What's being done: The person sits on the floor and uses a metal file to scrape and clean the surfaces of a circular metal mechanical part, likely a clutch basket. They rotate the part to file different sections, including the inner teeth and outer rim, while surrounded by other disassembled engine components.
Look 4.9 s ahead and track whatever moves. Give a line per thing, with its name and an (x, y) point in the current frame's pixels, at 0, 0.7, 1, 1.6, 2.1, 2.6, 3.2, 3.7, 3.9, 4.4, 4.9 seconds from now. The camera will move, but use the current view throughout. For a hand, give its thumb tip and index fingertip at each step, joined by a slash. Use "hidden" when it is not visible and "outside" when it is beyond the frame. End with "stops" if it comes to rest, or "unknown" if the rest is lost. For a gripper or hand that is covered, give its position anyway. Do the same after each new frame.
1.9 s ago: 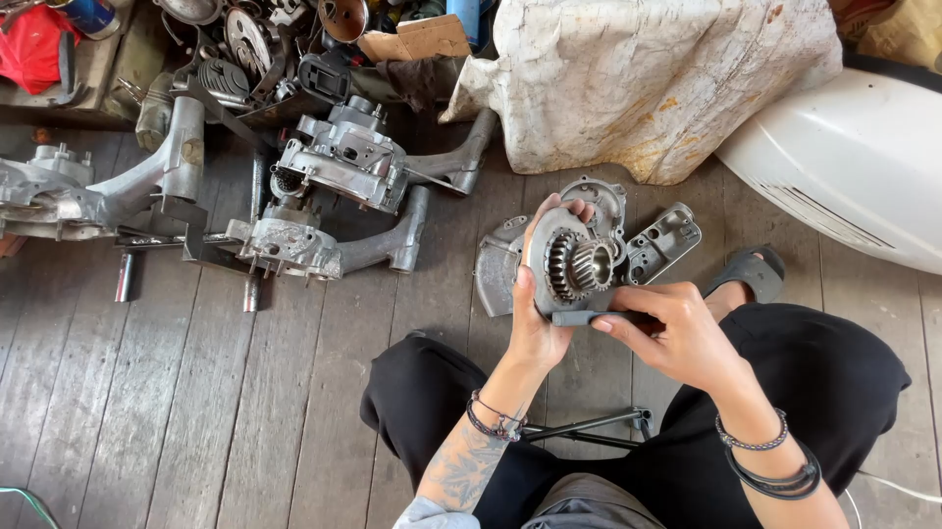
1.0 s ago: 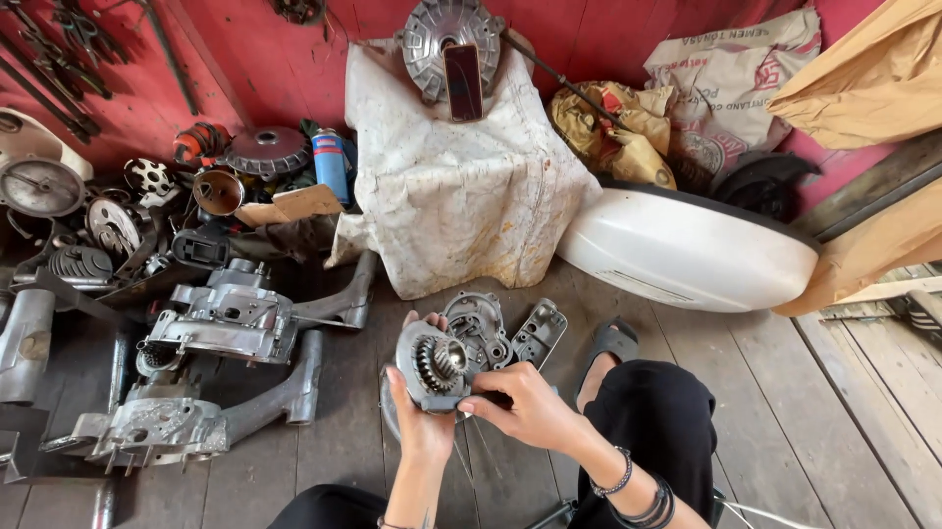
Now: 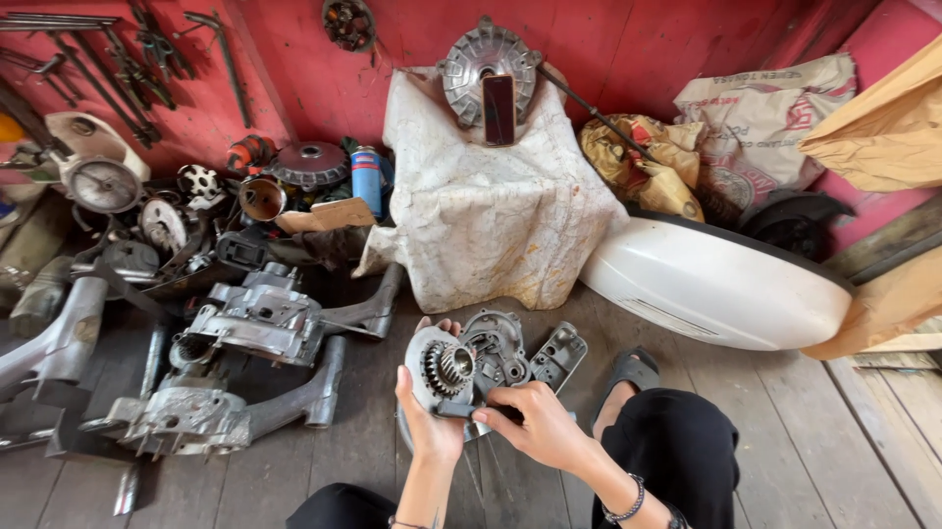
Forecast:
round metal clutch plate with gear: (440, 370) (447, 375) (451, 374) (453, 376) (455, 374) (447, 378) (457, 382) (451, 382) (444, 381) (451, 383) (452, 381)
flat metal file: (497, 413) (495, 410) (500, 410) (521, 408) (539, 386) (552, 365) (511, 399) (506, 416) (507, 412) (513, 410) (518, 401)
left hand: (401, 367)/(426, 323) (406, 371)/(435, 326) (412, 368)/(441, 326) (403, 372)/(451, 319) (409, 368)/(455, 317) (397, 381)/(446, 319) (411, 395)/(461, 328) (397, 399)/(445, 331) (396, 395)/(444, 330) (401, 390)/(452, 327) (410, 390)/(459, 327)
right hand: (472, 410)/(508, 426) (472, 409)/(492, 423) (476, 412)/(502, 425) (496, 415)/(515, 415) (514, 393)/(531, 397) (539, 359)/(536, 376) (498, 374)/(502, 412) (496, 379)/(493, 418) (496, 380)/(495, 418) (496, 379)/(499, 415) (497, 377)/(505, 410)

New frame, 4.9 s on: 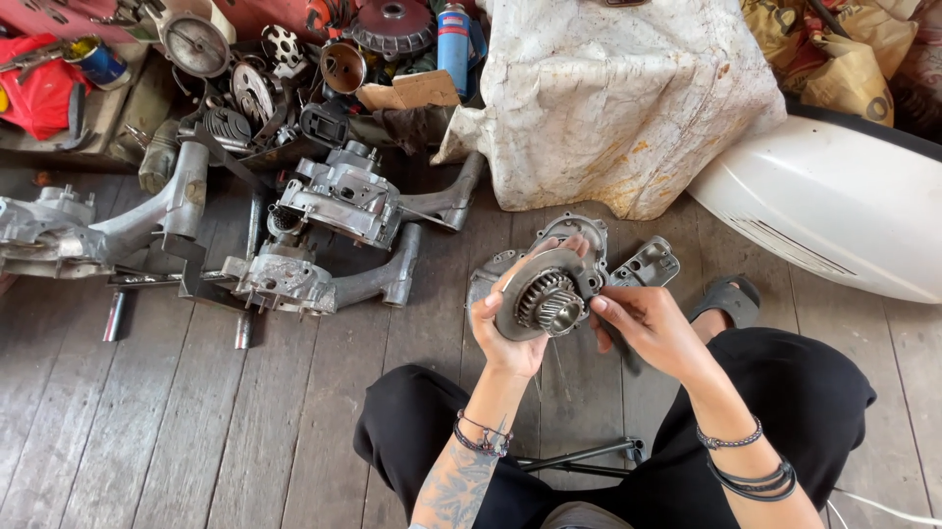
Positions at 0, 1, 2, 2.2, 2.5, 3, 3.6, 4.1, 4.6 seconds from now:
round metal clutch plate with gear: (542, 297) (585, 307) (588, 315) (589, 315) (590, 315) (575, 318) (588, 326) (585, 323) (560, 311)
flat metal file: (611, 328) (656, 281) (643, 294) (644, 296) (649, 293) (662, 291) (653, 306) (662, 297) (649, 290)
left hand: (496, 300)/(556, 239) (567, 292)/(609, 270) (573, 301)/(616, 279) (570, 305)/(607, 282) (573, 306)/(616, 277) (547, 305)/(600, 294) (566, 301)/(612, 303) (566, 289)/(604, 303) (517, 282)/(571, 265)
right hand: (591, 298)/(594, 334) (630, 283)/(643, 283) (611, 302)/(629, 295) (618, 297)/(636, 289) (616, 296)/(633, 293) (634, 282)/(642, 296) (619, 297)/(631, 311) (632, 290)/(645, 300) (631, 281)/(637, 301)

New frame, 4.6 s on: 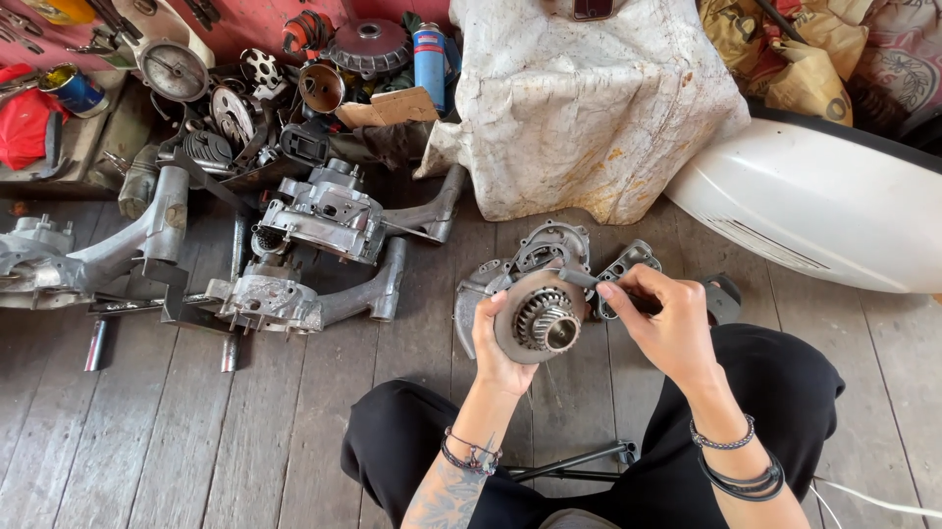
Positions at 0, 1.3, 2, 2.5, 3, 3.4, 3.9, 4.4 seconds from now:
round metal clutch plate with gear: (540, 317) (521, 305) (510, 303) (508, 304) (512, 305) (506, 306) (498, 306) (513, 310)
flat metal file: (624, 292) (560, 347) (557, 344) (556, 345) (563, 345) (565, 349) (582, 340) (608, 335)
left hand: (497, 291)/(550, 271) (467, 284)/(507, 259) (455, 280)/(491, 263) (452, 283)/(487, 266) (457, 282)/(491, 269) (452, 281)/(486, 266) (447, 278)/(479, 262) (466, 278)/(498, 262)
right hand: (606, 285)/(613, 304) (541, 343)/(562, 358) (535, 343)/(564, 363) (535, 343)/(564, 363) (541, 345)/(570, 365) (545, 348)/(572, 366) (559, 345)/(586, 356) (574, 341)/(602, 350)

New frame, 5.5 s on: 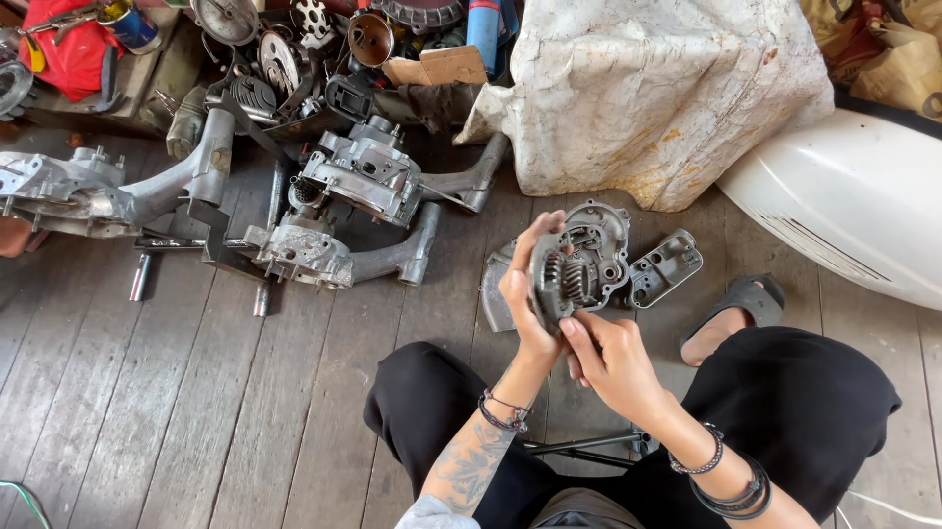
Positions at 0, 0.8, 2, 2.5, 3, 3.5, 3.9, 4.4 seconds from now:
round metal clutch plate with gear: (556, 281) (566, 282) (557, 281) (561, 284) (560, 286) (592, 287) (591, 315) (588, 311)
flat metal file: (577, 335) (572, 336) (646, 327) (673, 287) (636, 271) (647, 263) (676, 267) (671, 246)
left hand: (512, 274)/(551, 215) (543, 263)/(557, 207) (506, 282)/(568, 199) (526, 276)/(580, 209) (540, 263)/(582, 230) (581, 260)/(616, 235) (579, 289)/(624, 261) (569, 253)/(621, 249)
right hand: (567, 320)/(568, 359) (573, 324)/(572, 363) (606, 325)/(621, 330) (657, 279)/(662, 303) (618, 272)/(623, 269) (629, 268)/(630, 268) (638, 279)/(644, 275) (641, 274)/(654, 244)

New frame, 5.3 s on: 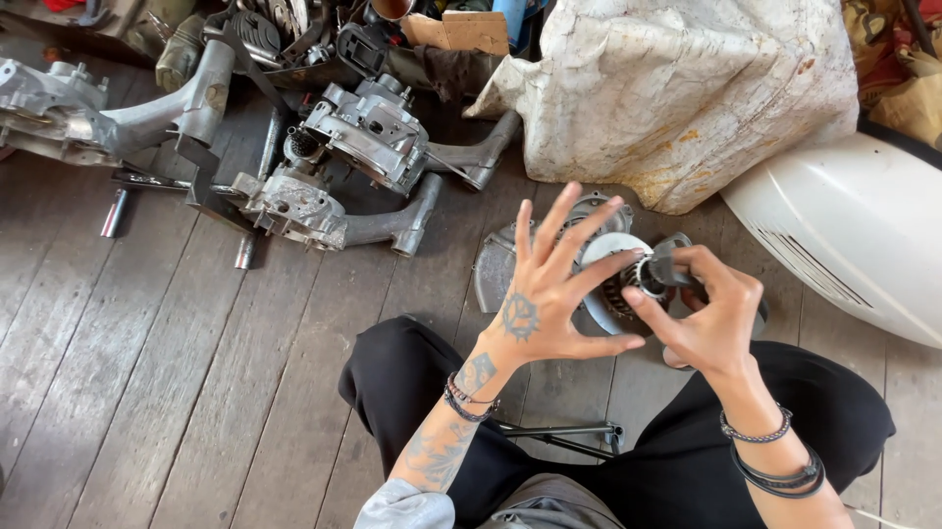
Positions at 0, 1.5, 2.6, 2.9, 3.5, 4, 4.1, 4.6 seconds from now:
round metal clutch plate with gear: (620, 282) (660, 248) (575, 270) (574, 268) (589, 273) (598, 276) (584, 270) (587, 273)
flat metal file: (680, 273) (721, 233) (651, 326) (641, 318) (615, 328) (623, 329) (606, 342) (620, 296)
left hand: (651, 344)/(642, 260) (628, 342)/(630, 230) (599, 276)/(572, 248) (591, 272)/(572, 249) (598, 266)/(590, 248) (605, 277)/(596, 251) (591, 267)/(583, 247) (609, 282)/(583, 252)
right hand: (629, 289)/(657, 266) (683, 231)/(682, 225) (621, 314)/(625, 312) (608, 313)/(612, 311) (593, 302)/(599, 315) (604, 294)/(607, 314) (584, 319)/(588, 334) (609, 289)/(614, 302)

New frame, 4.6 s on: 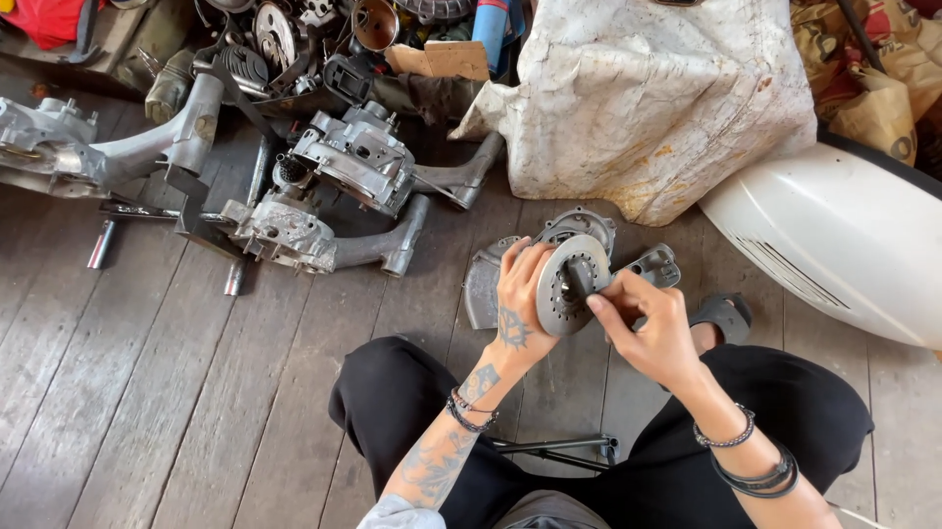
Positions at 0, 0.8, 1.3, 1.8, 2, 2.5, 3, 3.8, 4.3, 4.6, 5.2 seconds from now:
round metal clutch plate with gear: (573, 285) (578, 313) (527, 278) (551, 266) (572, 282) (584, 302) (580, 294) (595, 297) (591, 289) (622, 313) (620, 312)
flat metal file: (605, 306) (733, 291) (737, 289) (709, 305) (683, 336) (661, 337) (677, 357) (687, 358) (716, 289) (713, 295) (741, 283)
left hand: (593, 293)/(568, 265) (580, 296)/(579, 274) (561, 286)/(566, 264) (553, 261)/(578, 258) (575, 285)/(617, 267) (569, 316)/(619, 290) (568, 323)/(656, 295) (588, 320)/(655, 286) (595, 321)/(576, 282) (608, 328)/(607, 291) (601, 317)/(614, 288)
right hand: (594, 300)/(599, 312) (757, 263)/(711, 259) (767, 256)/(721, 260) (673, 314)/(668, 299) (615, 330)/(632, 306) (630, 348)/(613, 329) (622, 356)/(642, 331) (631, 354)/(648, 339) (702, 356)/(702, 289) (649, 370)/(695, 322) (648, 343)/(699, 312)

